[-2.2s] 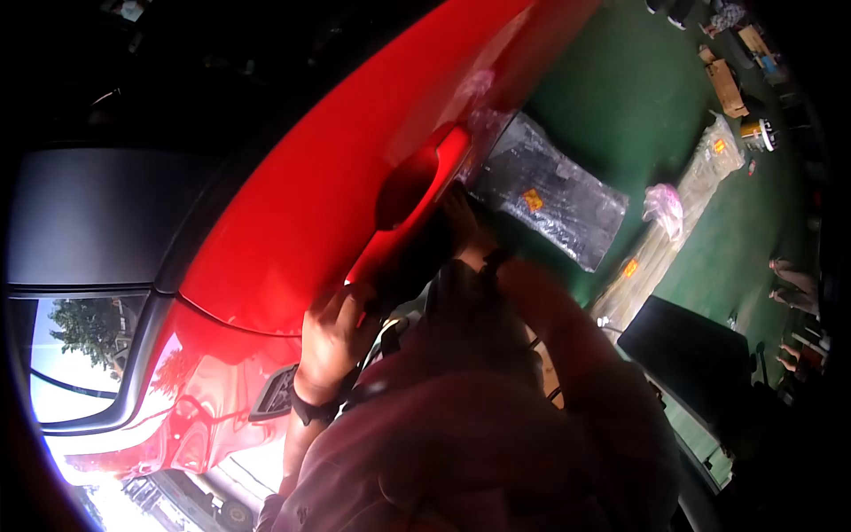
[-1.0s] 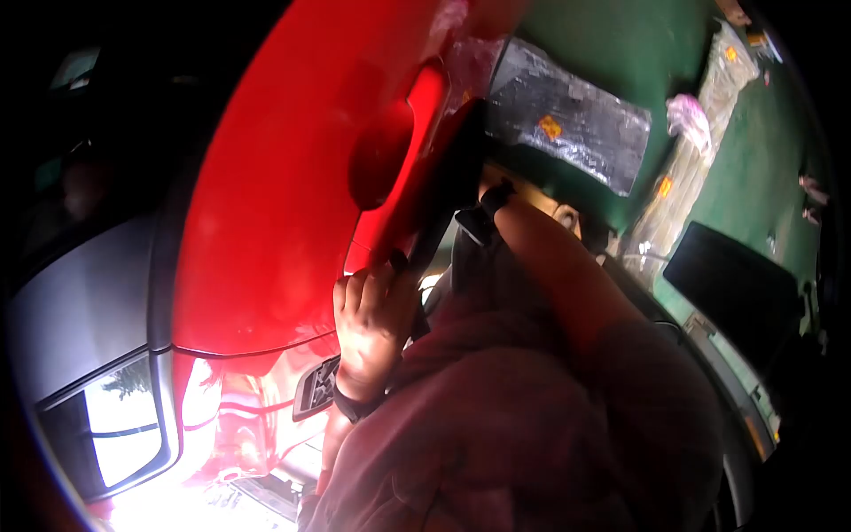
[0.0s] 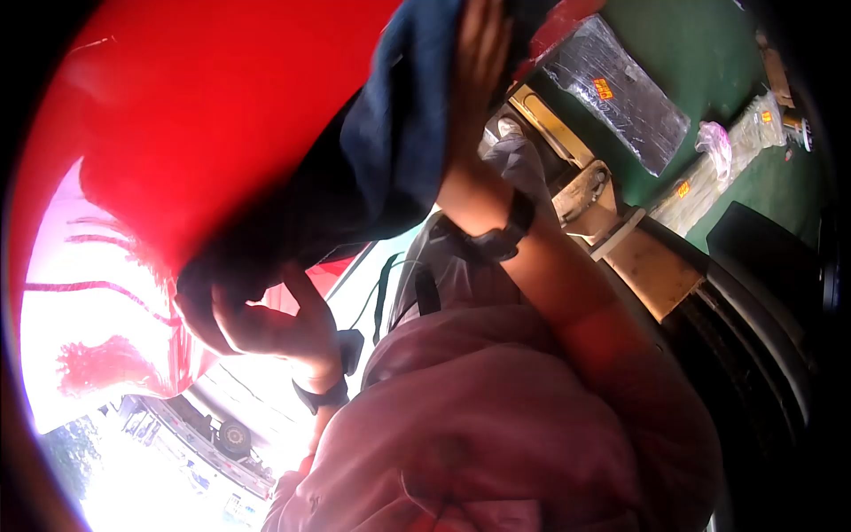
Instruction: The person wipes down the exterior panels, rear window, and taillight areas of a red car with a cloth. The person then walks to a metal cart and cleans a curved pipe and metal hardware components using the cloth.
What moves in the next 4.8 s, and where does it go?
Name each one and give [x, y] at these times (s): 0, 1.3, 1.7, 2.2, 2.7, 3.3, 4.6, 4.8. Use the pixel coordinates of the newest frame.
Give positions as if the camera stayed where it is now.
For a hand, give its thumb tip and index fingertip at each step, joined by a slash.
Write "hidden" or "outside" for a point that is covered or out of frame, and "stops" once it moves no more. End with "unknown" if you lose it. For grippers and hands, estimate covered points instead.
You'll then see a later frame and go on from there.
dark blue cloth: [366, 153] [423, 131] [349, 152] [236, 346] [230, 317] [268, 306] [244, 327] [254, 334]
left hand: [260, 253]/[208, 263] [377, 132]/[361, 62] [267, 200]/[190, 192] [211, 377]/[194, 379] [198, 330]/[154, 338] [248, 323]/[200, 346] [228, 332]/[171, 360] [256, 336]/[207, 333]
right hand: [380, 55]/outside [396, 108]/[393, 49] [361, 125]/[337, 69] [209, 331]/[172, 356] [233, 292]/[182, 310] [264, 293]/[223, 295] [268, 294]/[255, 258] [272, 333]/[238, 324]

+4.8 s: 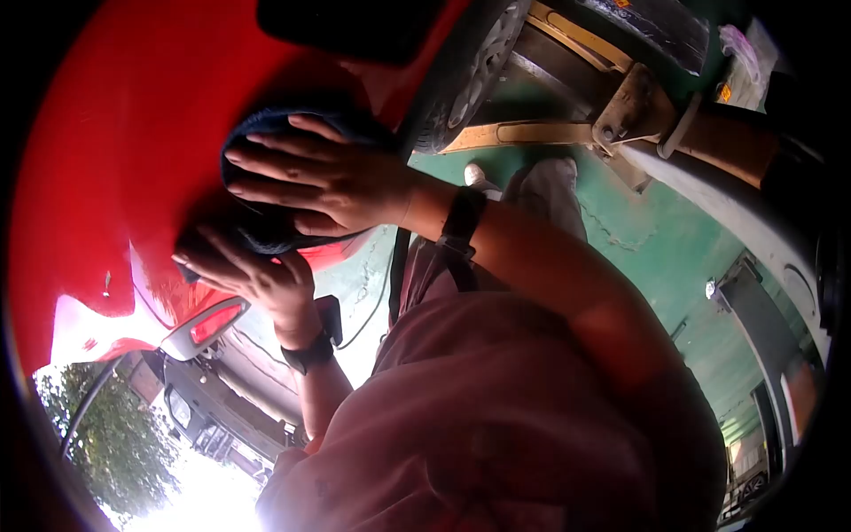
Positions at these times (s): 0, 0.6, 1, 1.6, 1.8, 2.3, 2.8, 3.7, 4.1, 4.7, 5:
dark blue cloth: [266, 223] [338, 125] [410, 95] [405, 133] [408, 120] [438, 22] [428, 29] [402, 96] [411, 80] [458, 11] outside
left hand: [271, 230]/[198, 222] [308, 158]/[259, 128] [357, 158]/[335, 115] [368, 157]/[343, 115] [368, 150]/[336, 103] [378, 113]/[358, 72] [380, 113]/[360, 74] [383, 120]/[369, 91] [385, 117]/[369, 92] [376, 123]/[368, 92] [369, 122]/[366, 92]
right hand: [296, 232]/[238, 197] [361, 98]/[369, 34] [447, 41]/[484, 13] [414, 105]/[436, 75] [426, 59]/[462, 37] outside outside [384, 85]/[361, 53] [404, 65]/[379, 27] outside [367, 32]/[355, 1]

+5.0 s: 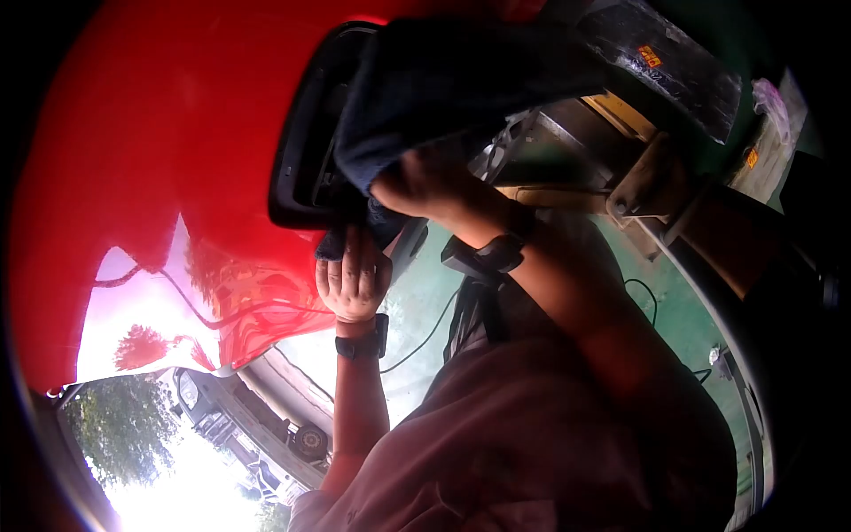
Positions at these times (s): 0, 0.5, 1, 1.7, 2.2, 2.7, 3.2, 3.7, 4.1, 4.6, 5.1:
dark blue cloth: [419, 100] [324, 171] [383, 120] [280, 165] [212, 261] [270, 306] [309, 277] [384, 256] [296, 292] [368, 260] [351, 332]
left hand: [369, 251]/[366, 231] [371, 252]/[368, 235] [368, 251]/[369, 234] [368, 258]/[370, 244] [277, 357]/[273, 357] [243, 352]/[205, 341] [322, 332]/[291, 324] [360, 299]/[335, 283] [283, 334]/[265, 327] [319, 319]/[314, 302] [318, 327]/[298, 321]
right hand: [364, 187]/[355, 154] [303, 248]/[297, 220] [346, 159]/[343, 104] [233, 169]/[199, 140] [197, 349]/[187, 342] [294, 280]/[270, 254] [314, 325]/[309, 314] [382, 232]/[384, 192] [295, 281]/[269, 255] [415, 200]/[415, 173] [351, 330]/[361, 296]

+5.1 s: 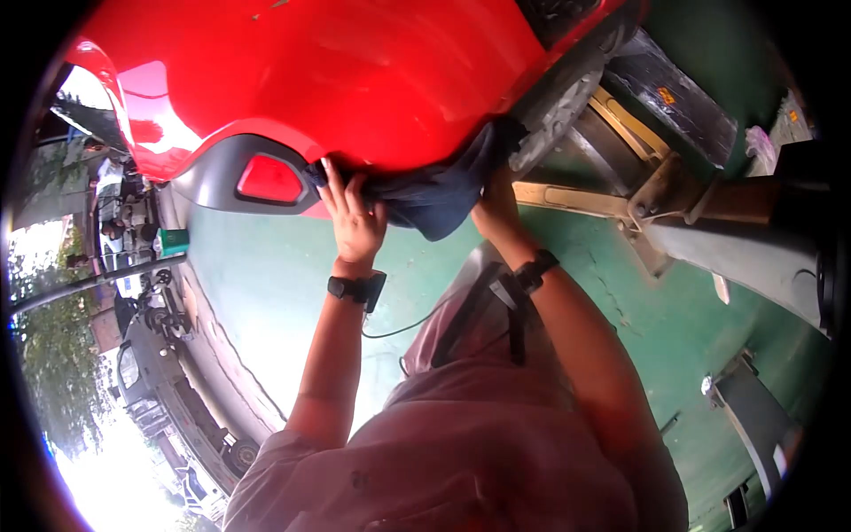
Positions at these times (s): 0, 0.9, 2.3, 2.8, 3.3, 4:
dark blue cloth: [439, 189] [357, 157] [93, 141] [100, 154] [90, 144] [139, 168]
left hand: [374, 197]/[360, 169] [318, 246]/[312, 236] [127, 186]/[121, 181] [121, 180]/[111, 174] [141, 184]/[117, 170] [149, 180]/[136, 166]
right hand: [456, 167]/[486, 122] [331, 191]/[338, 164] unknown

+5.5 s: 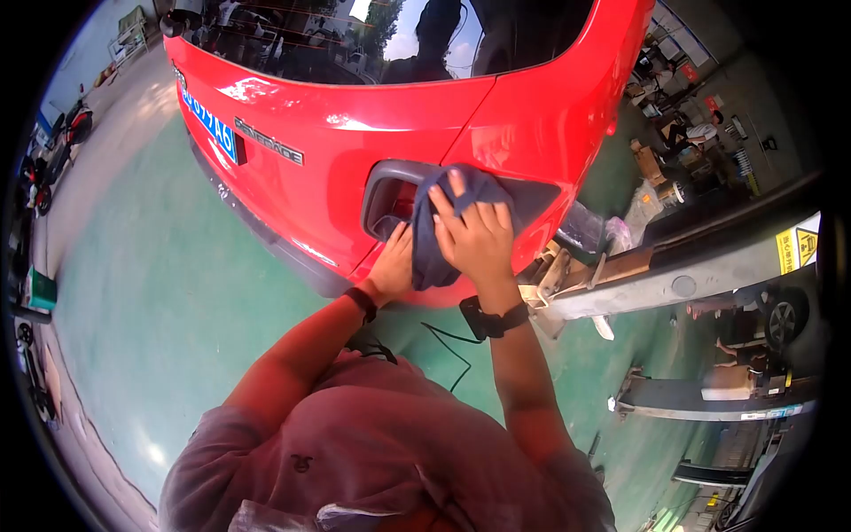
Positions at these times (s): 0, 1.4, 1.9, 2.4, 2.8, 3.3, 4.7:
dark blue cloth: [432, 233] [474, 275] [422, 284] [338, 232] [339, 215] [273, 155] [206, 54]
left hand: [424, 267]/[436, 232] [445, 275]/[430, 239] [404, 282]/[381, 253] [324, 221]/[301, 189] [331, 183]/[319, 133] [222, 178]/[220, 156] [208, 44]/[197, 19]
right hand: [443, 219]/[449, 184] [492, 248]/[526, 227] [456, 291]/[457, 271] [373, 273]/[367, 257] [420, 191]/[440, 170] [310, 100]/[325, 80] [220, 44]/[243, 6]

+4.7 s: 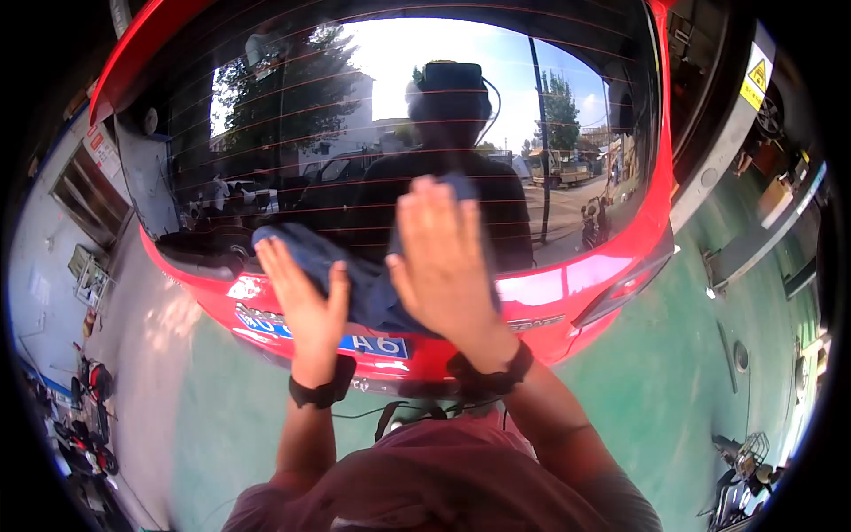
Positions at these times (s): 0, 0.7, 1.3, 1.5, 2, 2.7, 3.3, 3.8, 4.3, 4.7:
dark blue cloth: [372, 282] [437, 245] [478, 187] [552, 164] [501, 95] [448, 142] [455, 289] [486, 325] [525, 316] [579, 313]
left hand: [333, 264]/[277, 237] [429, 263]/[398, 204] [504, 97]/[491, 16] [535, 137]/[506, 50] [446, 63]/outside [365, 105]/[301, 54] [424, 305]/[399, 247] [469, 333]/[455, 290] [502, 338]/[487, 305] [557, 340]/[568, 310]
right hand: [396, 260]/[410, 196] [473, 170]/[498, 105] [613, 209]/[620, 197] [631, 141]/[652, 105] [558, 37]/outside [527, 90]/[556, 20] [519, 277]/[542, 227] [527, 318]/[528, 288] [540, 321]/[543, 286] [574, 319]/[600, 284]

